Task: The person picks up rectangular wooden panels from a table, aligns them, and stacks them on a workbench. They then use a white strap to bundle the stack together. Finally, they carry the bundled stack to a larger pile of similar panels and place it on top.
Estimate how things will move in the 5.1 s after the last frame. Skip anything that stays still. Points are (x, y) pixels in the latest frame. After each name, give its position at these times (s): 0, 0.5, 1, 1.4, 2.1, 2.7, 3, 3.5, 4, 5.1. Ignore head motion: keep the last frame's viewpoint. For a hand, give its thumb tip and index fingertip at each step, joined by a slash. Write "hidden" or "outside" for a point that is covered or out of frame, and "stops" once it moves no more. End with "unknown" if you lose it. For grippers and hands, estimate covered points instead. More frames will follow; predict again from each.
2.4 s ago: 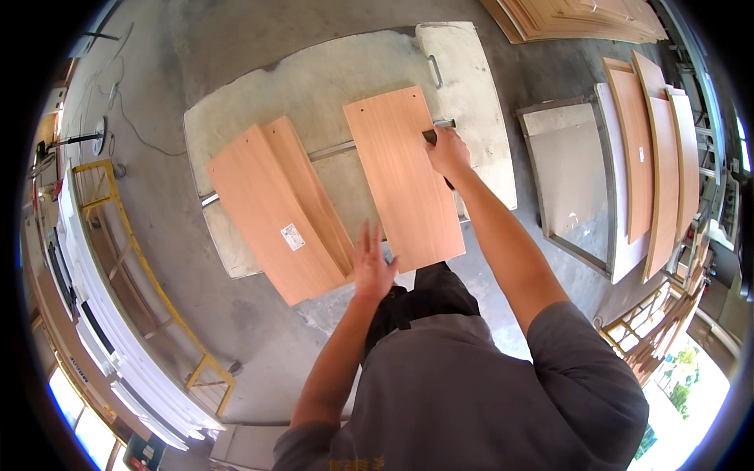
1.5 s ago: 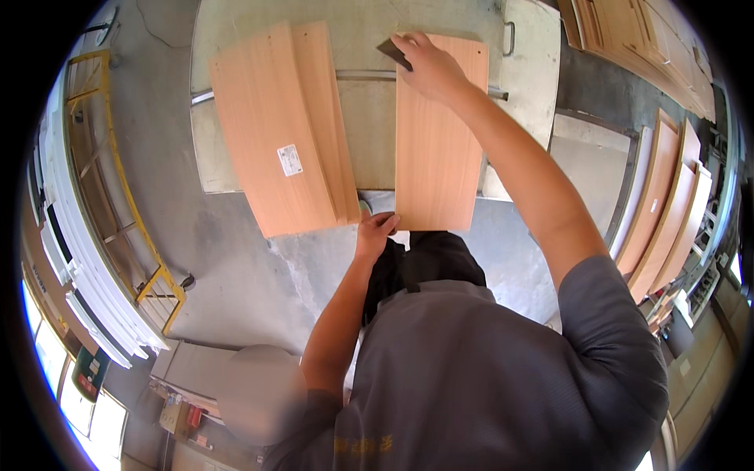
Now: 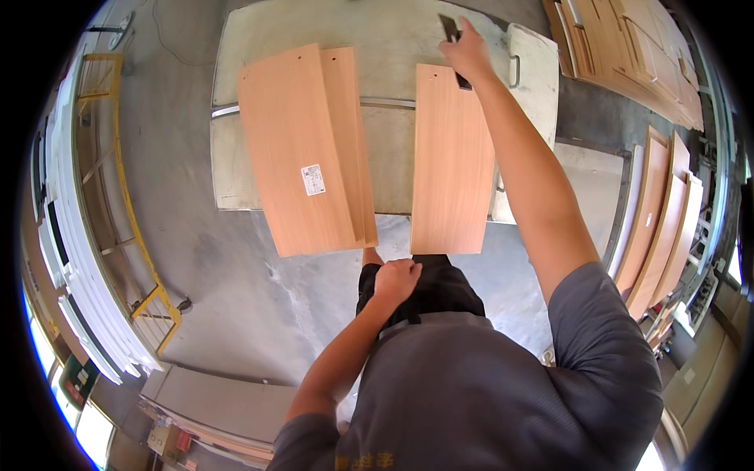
wooden panel with drilled holes: (452, 162) (435, 158) (431, 154) (431, 154) (433, 151) (412, 145) (419, 143) (423, 143) (420, 149) (439, 159)
dark flat metal scraper: (454, 45) (521, 293) (479, 265) (505, 263) (450, 256) (441, 243) (441, 245) (438, 245) (459, 247) (457, 256)
left hand: (424, 267)/(418, 265) (439, 68)/(428, 36) (412, 288)/(433, 269) (455, 288)/(475, 267) (460, 214)/(483, 197) (468, 182)/(483, 151) (468, 186)/(484, 153) (465, 186)/(481, 154) (465, 179)/(482, 151) (416, 216)/(444, 198)
right hand: (447, 46)/(459, 26) (516, 289)/(519, 273) (480, 249)/(473, 252) (505, 247)/(501, 249) (450, 256)/(452, 244) (434, 245)/(445, 237) (435, 246)/(435, 235) (431, 245)/(433, 236) (463, 240)/(464, 232) (446, 262)/(467, 257)

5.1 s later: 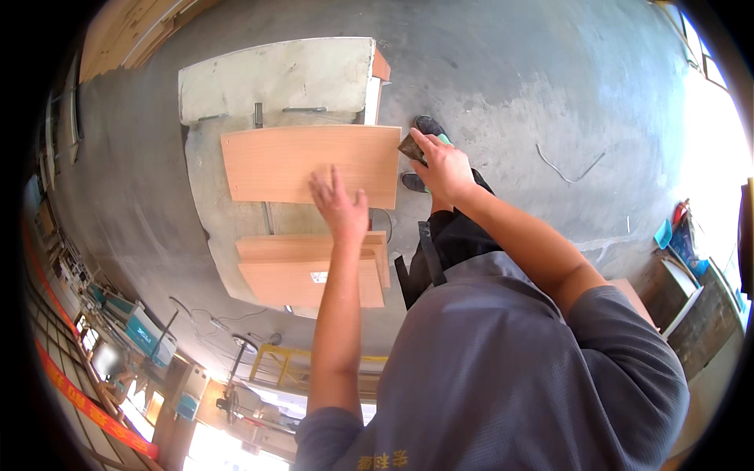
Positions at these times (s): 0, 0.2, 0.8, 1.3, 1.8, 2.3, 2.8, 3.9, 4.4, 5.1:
wooden panel with red sticker: (304, 284) (304, 284) (304, 284) (309, 275) (305, 263) (308, 269) (313, 263) (301, 251) (298, 253) (339, 246)
wooden panel with white label: (295, 250) (295, 250) (295, 250) (300, 249) hidden hidden hidden hidden hidden (289, 269)
dark flat metal scraper: (413, 148) (407, 147) (369, 127) (414, 250) (393, 207) (378, 197) (378, 200) (375, 209) (409, 194) (400, 241)
left hand: (362, 191)/(341, 166) (353, 205)/(325, 179) (291, 229)/(270, 224) (340, 277)/(333, 282) (332, 276)/(342, 271) (323, 270)/(336, 266) (323, 271)/(337, 265) (377, 291)/(367, 288) (424, 262)/(392, 250) (379, 279)/(372, 284)
right hand: (418, 163)/(419, 132) (413, 161)/(411, 130) (378, 147)/(365, 120) (419, 246)/(409, 234) (406, 214)/(379, 218) (401, 213)/(386, 219) (401, 216)/(386, 223) (374, 223)/(365, 204) (407, 205)/(393, 193) (407, 249)/(388, 235)

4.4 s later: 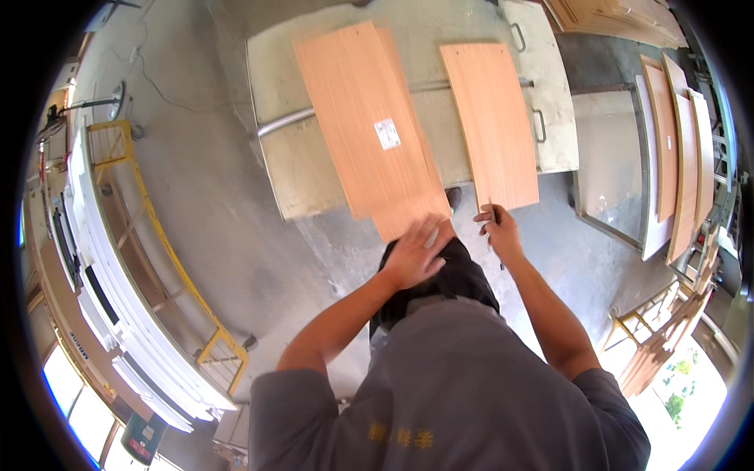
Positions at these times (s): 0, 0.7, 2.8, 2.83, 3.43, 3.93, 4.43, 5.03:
wooden panel with red sticker: (363, 120) (374, 164) (492, 135) (492, 135) (475, 121) (475, 119) stops
dark flat metal scraper: (495, 221) (432, 227) (549, 175) (550, 181) (550, 240) (539, 243) (537, 227) (543, 242)
left hand: (437, 260)/(443, 227) (366, 223)/(348, 217) (484, 171)/(480, 170) (483, 171)/(479, 170) (501, 215)/(503, 201) (502, 201)/(500, 200) (500, 185)/(507, 173) (520, 198)/(516, 196)
right hand: (486, 223)/(482, 206) (431, 237)/(429, 213) (543, 168)/(532, 164) (543, 174)/(533, 170) (544, 231)/(546, 228) (533, 237)/(536, 230) (533, 229)/(540, 216) (540, 238)/(548, 226)

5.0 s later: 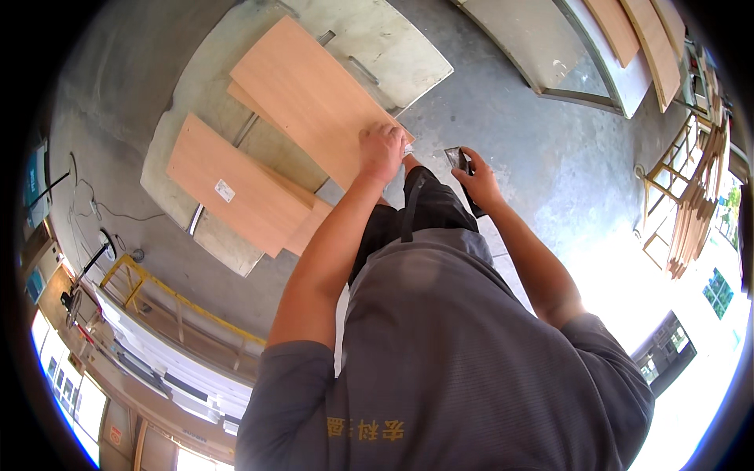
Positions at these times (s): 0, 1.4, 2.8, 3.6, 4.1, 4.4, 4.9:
wooden panel with white label: (229, 185) (229, 185) (258, 172) (310, 109) (313, 110) (315, 108) (320, 105)
dark flat metal scraper: (463, 173) (454, 127) (432, 161) (404, 114) (386, 170) (386, 170) (394, 157)
left hand: (407, 146)/(403, 145) (362, 145)/(352, 111) (253, 228)/(270, 223) (338, 167)/(325, 161) (260, 41)/(239, 38) (270, 23)/(270, 32) (250, 213)/(234, 227)
right hand: (454, 172)/(464, 150) (455, 140)/(448, 113) (425, 168)/(426, 150) (417, 135)/(406, 101) (407, 174)/(397, 161) (407, 172)/(397, 159) (415, 162)/(403, 145)

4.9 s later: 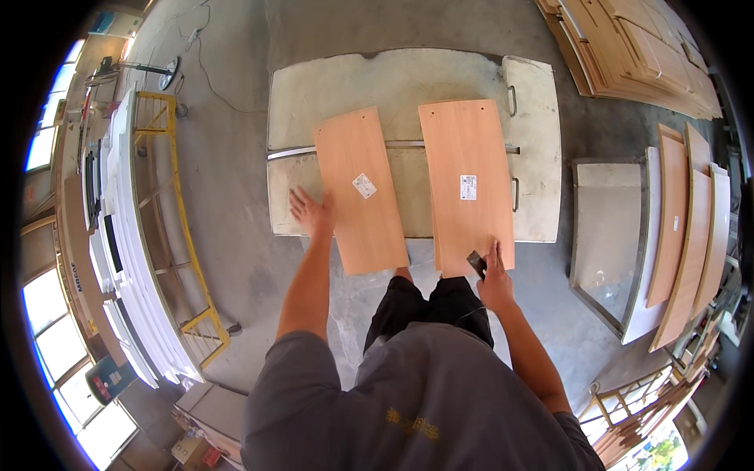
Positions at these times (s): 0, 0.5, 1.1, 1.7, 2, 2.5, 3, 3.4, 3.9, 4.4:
wooden panel with white label: (360, 191) (365, 191) (474, 206) (475, 194) (474, 195) (471, 189) (472, 186) (473, 203) (474, 201) (487, 204)
dark flat metal scraper: (478, 264) (490, 251) (524, 254) (512, 254) (507, 255) (537, 222) (552, 210) stops
white plastic strap: (292, 152) (292, 152) (292, 152) (292, 152) (292, 152) (292, 152) (292, 152) (292, 152) (292, 152) (363, 148)
left hand: (331, 195)/(306, 190) (362, 232)/(364, 238) (460, 258)/(452, 261) (453, 241)/(443, 225) (447, 239)/(439, 224) (440, 247)/(429, 239) (427, 203)/(419, 193) (435, 215)/(429, 205) (446, 215)/(440, 206) (270, 152)/(263, 164)
right hand: (485, 278)/(487, 260) (491, 268)/(496, 244) (517, 262)/(523, 236) (502, 258)/(505, 240) (496, 257)/(497, 242) (521, 232)/(537, 217) (485, 246)/(484, 250) (486, 262)/(483, 261) (498, 263)/(493, 261) (502, 203)/(527, 194)

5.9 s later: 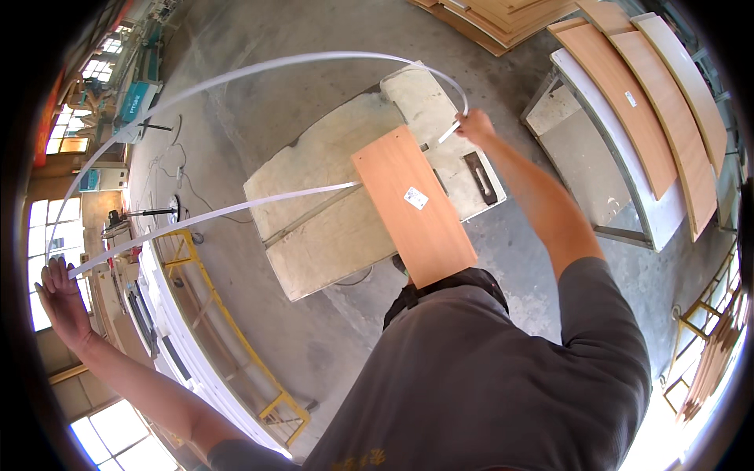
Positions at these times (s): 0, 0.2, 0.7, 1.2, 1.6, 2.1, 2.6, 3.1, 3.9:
white plastic strap: (218, 80) (223, 143) (223, 133) (279, 115) (307, 88) (346, 136) (389, 141) (385, 161) (385, 161)
left hand: (38, 279)/(49, 286) (43, 296)/(55, 307) (50, 316)/(66, 326) (96, 220)/(120, 235) (198, 123)/(218, 144) (304, 140)/(314, 156) (362, 143)/(363, 154) (411, 262)/(416, 274) (417, 269)/(419, 272)
right hand: (456, 118)/(460, 124) (436, 134)/(436, 141) (421, 147)/(422, 144) (456, 248)/(462, 240) (456, 258)/(456, 253) (455, 258)/(456, 253) (457, 258)/(458, 252) (455, 264)/(457, 256) (464, 256)/(466, 253)

